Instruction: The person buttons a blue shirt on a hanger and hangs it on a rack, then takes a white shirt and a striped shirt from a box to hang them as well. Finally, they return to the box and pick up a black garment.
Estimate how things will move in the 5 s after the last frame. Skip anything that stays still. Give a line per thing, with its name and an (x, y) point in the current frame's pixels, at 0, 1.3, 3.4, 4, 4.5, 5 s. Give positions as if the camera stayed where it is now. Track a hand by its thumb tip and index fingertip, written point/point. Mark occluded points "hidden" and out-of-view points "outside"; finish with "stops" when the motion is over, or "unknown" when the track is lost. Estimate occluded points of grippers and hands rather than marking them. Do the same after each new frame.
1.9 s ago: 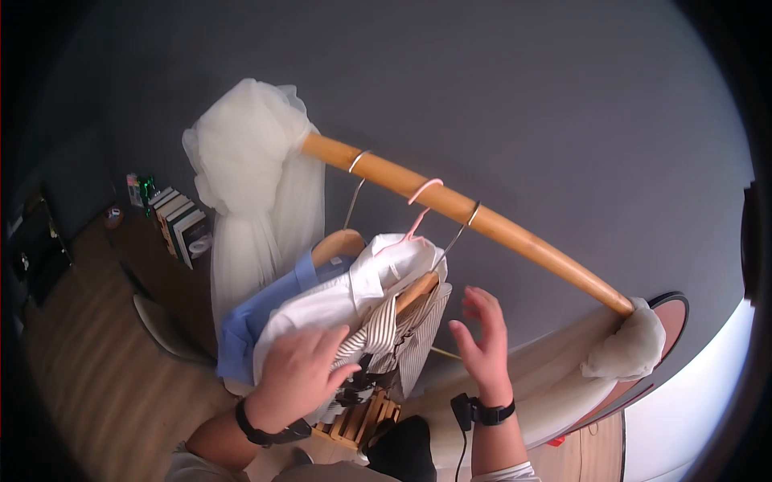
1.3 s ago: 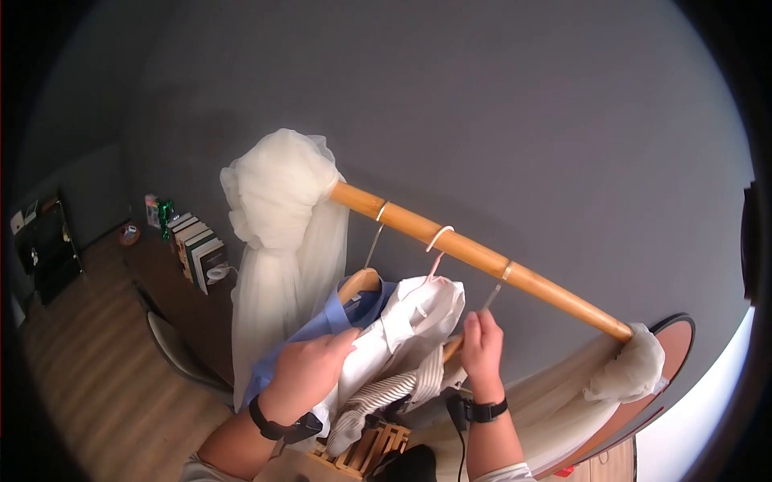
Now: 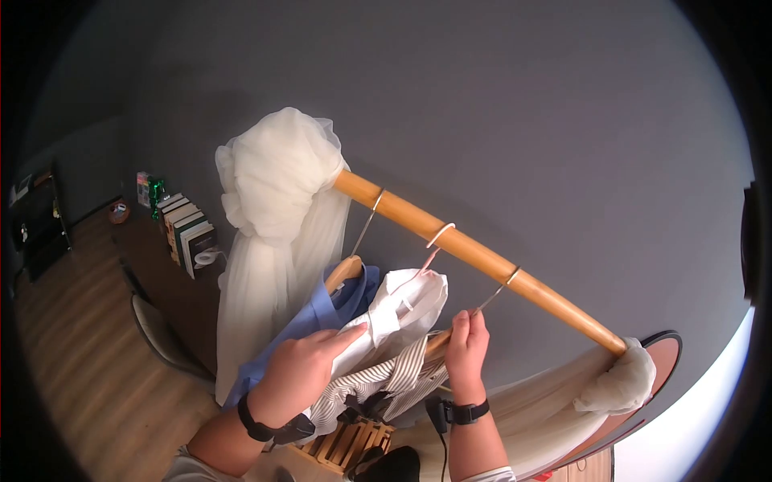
striped shirt with black print: (376, 386) (399, 396) (406, 416) (424, 384) (414, 389) (373, 431)
wooden hanger: (444, 339) (441, 333) (444, 325) (443, 321) (439, 326) (439, 326)
left hand: (326, 353)/(361, 328) (319, 391)/(323, 371) outside (425, 375)/(428, 360) (380, 394)/(376, 366) unknown
right hand: (464, 312)/(458, 323) (449, 316)/(446, 314) (455, 425)/(457, 410) (457, 341)/(457, 334) (464, 335)/(476, 316) outside

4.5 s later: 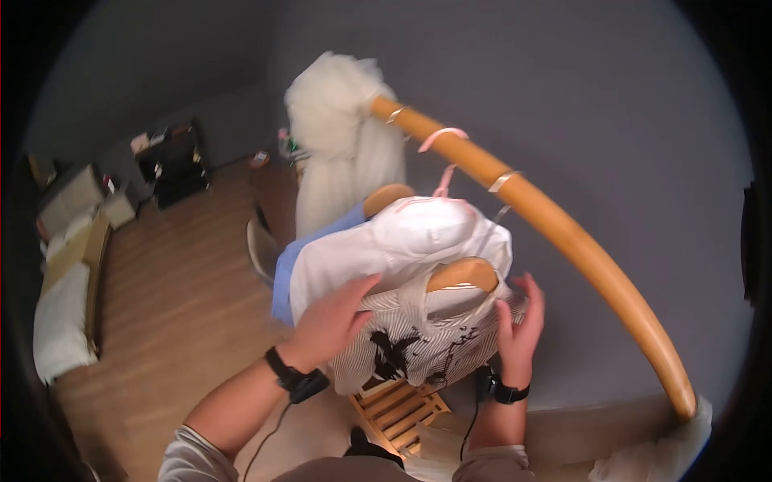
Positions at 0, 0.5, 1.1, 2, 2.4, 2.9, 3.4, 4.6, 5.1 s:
striped shirt with black print: (416, 337) (353, 358) hidden hidden hidden hidden hidden hidden hidden
left hand: (369, 318)/(372, 284) outside outside outside unknown
right hand: (504, 303)/(523, 283) (251, 420)/(248, 413) (186, 438)/(193, 438) (94, 446)/(97, 445) (84, 439)/(86, 439) unknown

